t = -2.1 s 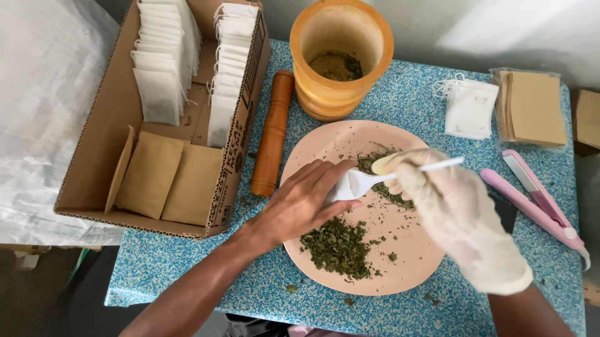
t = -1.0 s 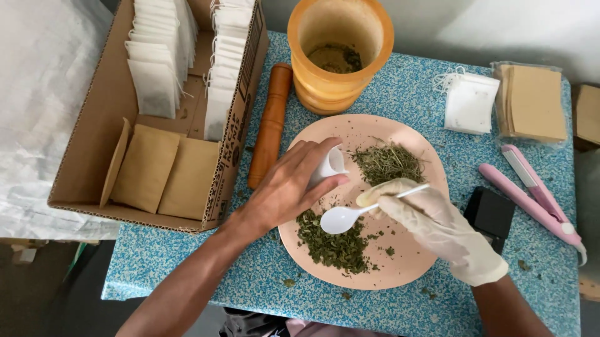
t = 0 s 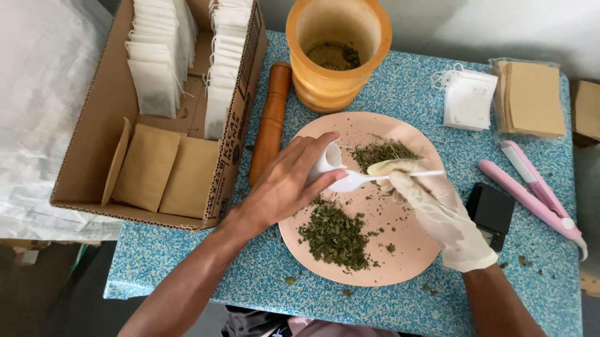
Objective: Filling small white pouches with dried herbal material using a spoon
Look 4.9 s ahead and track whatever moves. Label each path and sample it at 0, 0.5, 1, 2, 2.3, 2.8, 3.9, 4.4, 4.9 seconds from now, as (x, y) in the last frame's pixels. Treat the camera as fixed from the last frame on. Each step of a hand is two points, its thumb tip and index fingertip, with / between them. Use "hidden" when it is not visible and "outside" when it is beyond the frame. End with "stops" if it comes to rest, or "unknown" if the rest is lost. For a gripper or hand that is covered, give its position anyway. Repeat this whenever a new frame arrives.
white plastic spoon: (384, 177) (376, 193) (428, 172) (415, 176) (388, 199) (389, 222) stops
small white drawstring pouch: (325, 161) (328, 162) (333, 169) (328, 163) (323, 160) (322, 166) (342, 167) (354, 163) (359, 166)
left hand: (343, 174)/(340, 133) (344, 175)/(343, 136) (347, 187)/(347, 146) (343, 175)/(338, 138) (337, 169)/(333, 143) (333, 162)/(335, 147) (324, 147)/(322, 153) (337, 163)/(334, 165) (343, 169)/(336, 169)
right hand: (396, 183)/(382, 175) (391, 189)/(373, 188) (449, 163)/(426, 164) (420, 180)/(405, 183) (390, 217)/(386, 188) (399, 244)/(394, 223) (353, 171)/(356, 165) (330, 170)/(354, 159) (337, 189)/(352, 167)

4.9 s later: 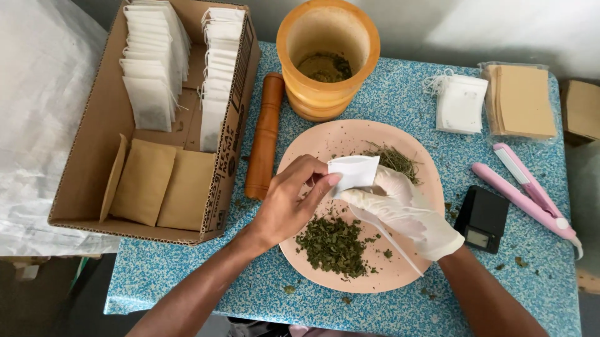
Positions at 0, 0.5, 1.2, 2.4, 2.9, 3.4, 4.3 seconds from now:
left hand: (336, 178)/(329, 179) (335, 178)/(327, 183) (341, 191)/(333, 176) (337, 189)/(336, 186) (344, 190)/(346, 186) (338, 188)/(338, 186) (337, 180)/(310, 142)
right hand: (332, 198)/(345, 175) (335, 199)/(346, 179) (347, 193)/(357, 174) (350, 187)/(358, 168) (347, 178)/(357, 171) (342, 186)/(356, 166) (345, 182)/(362, 171)

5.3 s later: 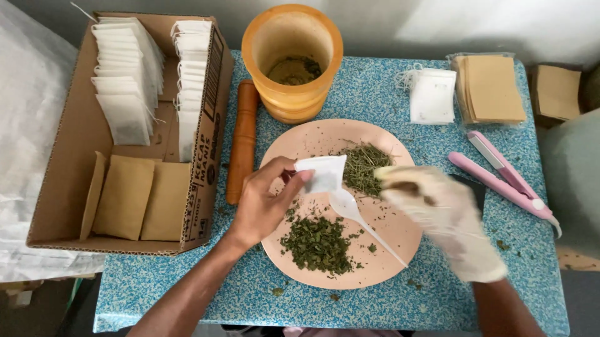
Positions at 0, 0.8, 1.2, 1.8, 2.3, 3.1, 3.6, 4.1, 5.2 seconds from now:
small white drawstring pouch: (321, 174) (316, 174) (319, 176) (333, 193) (337, 199) (344, 205) (346, 193) (337, 192) (372, 184)
left hand: (306, 178)/(308, 173) (305, 177)/(300, 180) (308, 179)/(305, 179) (318, 195)/(320, 187) (320, 190)/(320, 185) (314, 185)/(321, 185) (319, 192)/(327, 188) (307, 180)/(309, 150) (358, 185)/(362, 183)
right hand: (383, 201)/(384, 184) (472, 225)/(471, 194) (474, 222)/(469, 193) (366, 204)/(372, 174) (323, 193)/(326, 176) (325, 189)/(331, 173) (342, 176)/(346, 162) (332, 178)/(336, 164) (372, 187)/(377, 158)

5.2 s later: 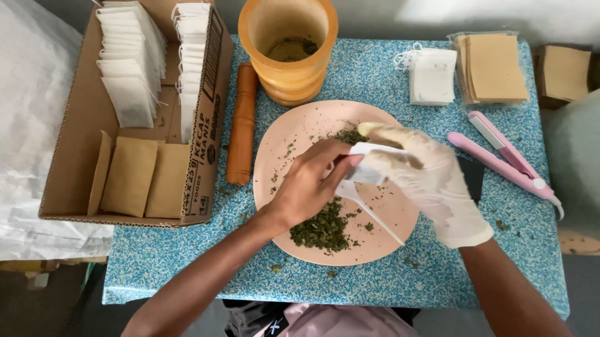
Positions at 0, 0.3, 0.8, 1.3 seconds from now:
small white drawstring pouch: (369, 163) (438, 176) (476, 168) (476, 168)
left hand: (353, 161)/(358, 159) (421, 176)/(415, 170) (423, 175)/(425, 163) (427, 174)/(426, 159)
right hand: (368, 163)/(372, 134) (449, 156)/(441, 146) (503, 158)/(538, 127) (498, 162)/(518, 159)

